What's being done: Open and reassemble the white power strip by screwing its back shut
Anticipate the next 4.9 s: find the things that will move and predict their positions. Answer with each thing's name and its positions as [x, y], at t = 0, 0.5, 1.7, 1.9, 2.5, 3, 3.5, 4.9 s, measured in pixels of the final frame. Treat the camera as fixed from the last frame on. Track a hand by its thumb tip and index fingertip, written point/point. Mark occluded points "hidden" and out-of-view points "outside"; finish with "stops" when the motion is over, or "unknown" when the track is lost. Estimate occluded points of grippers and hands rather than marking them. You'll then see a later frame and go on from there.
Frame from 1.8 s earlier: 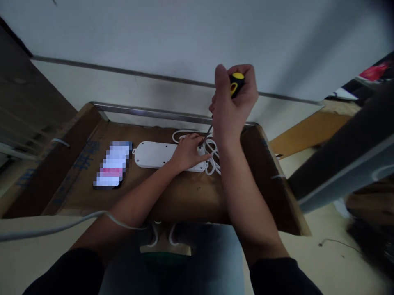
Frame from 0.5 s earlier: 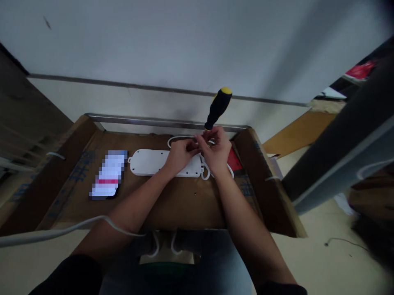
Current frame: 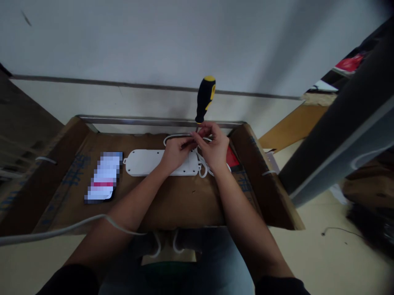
black and yellow screwdriver: [203, 107] [207, 105] [209, 106] [207, 106] [212, 106] stops
left hand: [196, 144]/[201, 143] [195, 144]/[200, 140] [194, 156]/[195, 150] [194, 157]/[195, 149] [200, 165]/[196, 149] stops
right hand: [192, 133]/[196, 128] [198, 134]/[196, 131] [198, 134]/[196, 131] [195, 133]/[197, 133] [200, 136]/[195, 131] stops

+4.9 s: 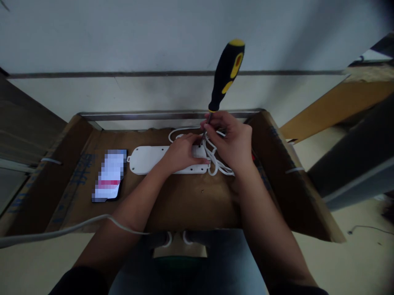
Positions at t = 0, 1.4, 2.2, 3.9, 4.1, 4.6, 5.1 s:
black and yellow screwdriver: [220, 90] [219, 88] [222, 88] [208, 70] [209, 70] [203, 83] [210, 97]
left hand: [209, 163]/[204, 141] [200, 151]/[203, 142] [205, 159]/[203, 142] [197, 141]/[200, 140] [196, 141]/[200, 138] [195, 141]/[196, 139] [199, 140]/[191, 142]
right hand: [206, 126]/[205, 118] [206, 128]/[203, 123] [208, 128]/[203, 123] [183, 46]/[191, 68] [176, 39]/[195, 70] [185, 74]/[204, 79] [184, 111]/[202, 100]

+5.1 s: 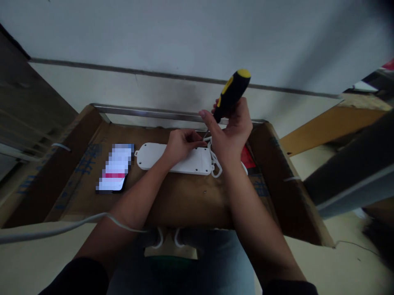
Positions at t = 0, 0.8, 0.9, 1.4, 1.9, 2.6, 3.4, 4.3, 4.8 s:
black and yellow screwdriver: [225, 103] [215, 97] [214, 96] [219, 95] [211, 93] [215, 93] [225, 94] [224, 94] [219, 96]
left hand: [208, 142]/[198, 143] [204, 141]/[202, 142] [204, 140]/[200, 141] [204, 141]/[204, 141] [205, 140]/[197, 139] [201, 140]/[197, 141] [199, 158]/[198, 147] [197, 146]/[201, 145] [198, 146]/[198, 147]
right hand: [201, 113]/[218, 105] [204, 122]/[206, 125] [200, 125]/[205, 123] [203, 125]/[202, 122] [200, 128]/[204, 126] [202, 128]/[202, 125] [208, 128]/[202, 120] [207, 129]/[201, 123] [205, 133]/[198, 123]

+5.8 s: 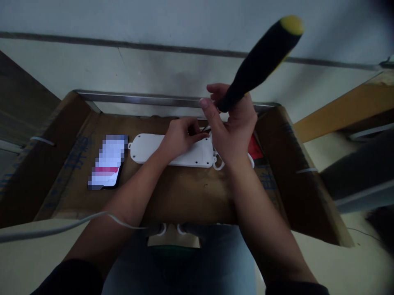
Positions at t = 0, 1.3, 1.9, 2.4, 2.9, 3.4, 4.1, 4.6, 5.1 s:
black and yellow screwdriver: [243, 82] [233, 68] [243, 77] [251, 72] [270, 84] [249, 72] [210, 51] [212, 46] [211, 60]
left hand: [207, 134]/[196, 136] [207, 128]/[204, 128] [207, 130]/[204, 130] [199, 149]/[198, 136] [198, 149]/[198, 137] [197, 135]/[201, 134] [199, 133]/[196, 135] [202, 152]/[197, 141] [202, 152]/[195, 140]
right hand: [205, 101]/[211, 89] [215, 95]/[228, 67] [214, 97]/[231, 71] [227, 96]/[240, 76] [236, 84]/[235, 102] [218, 96]/[230, 94] [182, 53]/[225, 42] [194, 63]/[202, 32] [204, 45]/[219, 19]

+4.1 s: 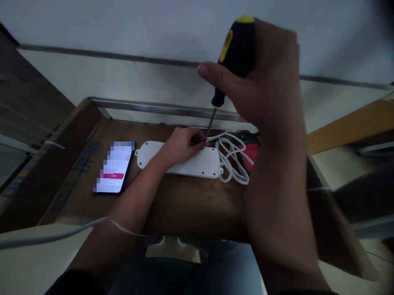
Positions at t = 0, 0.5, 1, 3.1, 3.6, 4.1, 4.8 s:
black and yellow screwdriver: [227, 70] [228, 65] [226, 77] hidden hidden [289, 118] [260, 121]
left hand: [207, 143]/[203, 145] [209, 162]/[204, 150] [209, 162]/[202, 149] [205, 148]/[204, 149] [194, 197]/[194, 206] [202, 201]/[199, 204] [209, 177]/[215, 174]
right hand: [198, 70]/[241, 62] [209, 79]/[219, 52] [220, 64]/[238, 42] unknown

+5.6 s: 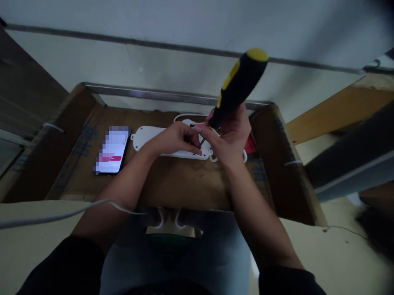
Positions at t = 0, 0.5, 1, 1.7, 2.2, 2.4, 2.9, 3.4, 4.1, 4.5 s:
black and yellow screwdriver: [229, 98] [223, 96] [230, 97] [222, 92] [226, 92] [226, 93] [225, 89] [231, 87] [242, 87] [276, 80]
left hand: [202, 154]/[196, 150] [201, 148]/[201, 145] [208, 152]/[200, 144] [203, 154]/[200, 147] [204, 155]/[200, 149] [201, 153]/[200, 150] [197, 154]/[199, 147] [190, 157]/[198, 149] [196, 154]/[196, 153] [194, 168]/[195, 172]
right hand: [193, 128]/[216, 114] [193, 131]/[210, 125] [193, 139]/[205, 132] [196, 139]/[201, 135] [195, 141]/[207, 132] [197, 142]/[203, 133] [201, 133]/[200, 131] [204, 130]/[201, 130] [211, 123]/[212, 119] [244, 97]/[239, 94]

